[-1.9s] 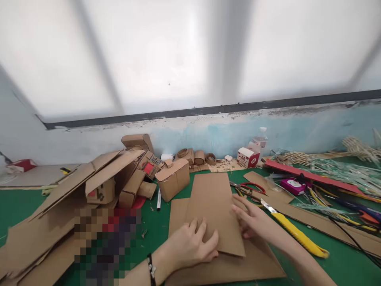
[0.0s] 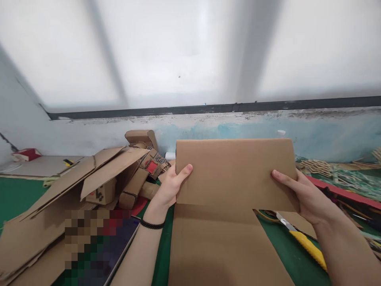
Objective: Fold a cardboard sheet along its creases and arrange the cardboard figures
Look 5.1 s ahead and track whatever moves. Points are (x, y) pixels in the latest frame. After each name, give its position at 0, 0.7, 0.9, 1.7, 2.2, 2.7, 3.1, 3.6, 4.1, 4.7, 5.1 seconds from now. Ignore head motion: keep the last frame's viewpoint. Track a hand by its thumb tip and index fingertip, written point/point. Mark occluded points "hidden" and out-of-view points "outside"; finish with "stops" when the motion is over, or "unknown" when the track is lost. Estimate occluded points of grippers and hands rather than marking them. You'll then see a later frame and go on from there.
creased rectangular cardboard sheet: (236, 174) (238, 183) (237, 180) (235, 184) (238, 177) (224, 160) (235, 162) (243, 213) (242, 212) (243, 223) (239, 224)
left hand: (193, 165)/(193, 159) (194, 174)/(193, 164) (192, 171)/(194, 161) (193, 168)/(192, 162) (194, 176)/(195, 165) (204, 164)/(196, 156) (192, 161)/(188, 153) (198, 162)/(190, 158) (223, 187)/(224, 182) (221, 180)/(220, 173) (215, 174)/(215, 169)
right hand: (269, 171)/(266, 166) (274, 183)/(266, 168) (273, 182)/(267, 164) (269, 180)/(260, 170) (274, 174)/(269, 165) (266, 159)/(252, 155) (280, 156)/(264, 158) (253, 176)/(239, 167) (257, 163)/(250, 158) (248, 173)/(239, 173) (243, 174)/(236, 171)

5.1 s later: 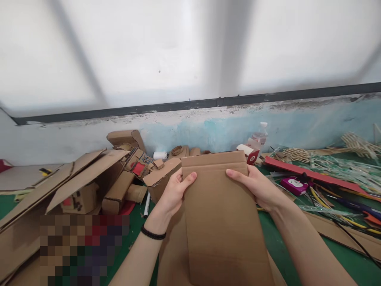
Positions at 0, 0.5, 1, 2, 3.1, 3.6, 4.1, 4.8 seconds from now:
creased rectangular cardboard sheet: (223, 219) (222, 219) (219, 220) (210, 225) (216, 225) (213, 225) (209, 225) (214, 223)
left hand: (197, 172)/(199, 166) (199, 171)/(199, 167) (198, 170)/(197, 165) (195, 171)/(196, 172) (194, 165)/(197, 169) (191, 163)/(194, 167) (189, 162)/(193, 166) (196, 169)/(196, 162)
right hand: (225, 169)/(220, 166) (224, 168)/(219, 165) (221, 169)/(217, 168) (223, 170)/(217, 169) (225, 165)/(219, 166) (228, 160)/(222, 171) (228, 161)/(222, 174) (226, 169)/(223, 167)

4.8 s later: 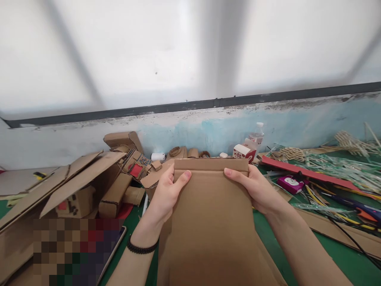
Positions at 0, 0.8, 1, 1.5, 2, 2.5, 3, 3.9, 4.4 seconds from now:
creased rectangular cardboard sheet: (212, 224) (213, 223) (209, 225) (210, 221) (209, 221) (197, 186) (160, 162) (177, 159) (186, 161)
left hand: (193, 170)/(194, 163) (189, 164)/(191, 162) (189, 165)/(192, 163) (186, 167)/(189, 167) (189, 173)/(193, 170) (138, 154)/(141, 155) (95, 165)/(102, 152) (194, 178)/(185, 164) (199, 177)/(200, 165)
right hand: (223, 170)/(221, 167) (224, 163)/(218, 164) (220, 171)/(216, 166) (222, 177)/(216, 173) (222, 177)/(216, 170) (234, 161)/(229, 150) (213, 172)/(207, 164) (232, 156)/(229, 149) (238, 153)/(223, 153)

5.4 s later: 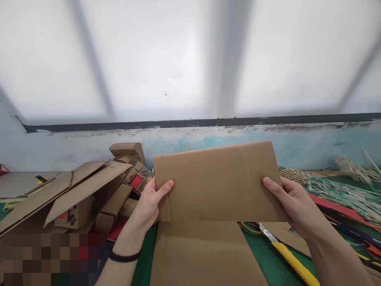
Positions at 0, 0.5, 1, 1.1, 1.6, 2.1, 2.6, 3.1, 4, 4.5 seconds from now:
creased rectangular cardboard sheet: (219, 185) (220, 187) (218, 195) (216, 195) (215, 199) (208, 198) (219, 216) (222, 221) (218, 231) (221, 236)
left hand: (174, 179)/(174, 173) (173, 181)/(172, 171) (169, 186)/(171, 181) (171, 186)/(173, 180) (188, 188)/(187, 171) (200, 202)/(203, 201) (190, 183)/(186, 177) (196, 187)/(193, 179) (196, 186)/(198, 177) (196, 187)/(195, 176)
right hand: (260, 177)/(253, 182) (261, 179)/(256, 177) (260, 181)/(254, 172) (259, 177)/(257, 161) (255, 182)/(252, 180) (260, 190)/(260, 161) (239, 191)/(226, 182) (237, 189)/(227, 181) (233, 193)/(227, 184) (231, 187)/(225, 184)

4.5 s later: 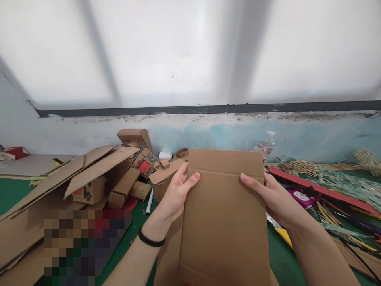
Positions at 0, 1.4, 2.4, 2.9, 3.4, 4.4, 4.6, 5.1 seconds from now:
creased rectangular cardboard sheet: (225, 218) (218, 220) (252, 243) (238, 230) (223, 226) (231, 224) (250, 202) (257, 166)
left hand: (203, 171)/(201, 162) (204, 175)/(204, 169) (232, 200)/(229, 199) (217, 184)/(220, 179) (213, 186)/(215, 181) (218, 198)/(213, 177) (195, 176)/(193, 157) (205, 173)/(200, 163)
right hand: (239, 172)/(231, 170) (235, 184)/(227, 176) (264, 213)/(257, 203) (254, 189)/(243, 175) (262, 199)/(259, 210) (291, 240)/(243, 178) (305, 198)/(276, 161) (292, 164)/(302, 139)

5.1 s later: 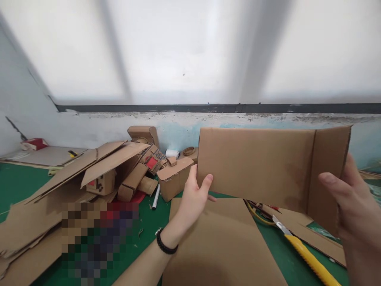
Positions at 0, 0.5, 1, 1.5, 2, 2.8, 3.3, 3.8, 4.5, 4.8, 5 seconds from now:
creased rectangular cardboard sheet: (271, 168) (271, 166) (266, 167) (260, 166) (262, 166) (282, 162) (301, 160) (307, 161) (261, 169) stops
small cardboard box figure: (175, 178) (178, 177) (179, 177) (179, 177) (178, 177) (173, 144) (176, 146) stops
left hand: (214, 172)/(209, 161) (174, 177)/(170, 157) (178, 176)/(170, 155) (178, 175)/(171, 156) (175, 180)/(171, 157) (177, 144)/(160, 129) (182, 143)/(166, 130) (179, 169)/(175, 158) (172, 177)/(175, 173) (168, 183)/(173, 178) (167, 183)/(171, 177)
right hand: (312, 169)/(323, 143) (307, 165)/(330, 135) (305, 167)/(323, 135) (296, 168)/(313, 136) (301, 167)/(317, 136) (331, 163)/(352, 132) (367, 161)/outside (367, 162)/outside (286, 169)/(311, 139) (285, 169)/(309, 139) (285, 170)/(307, 140)

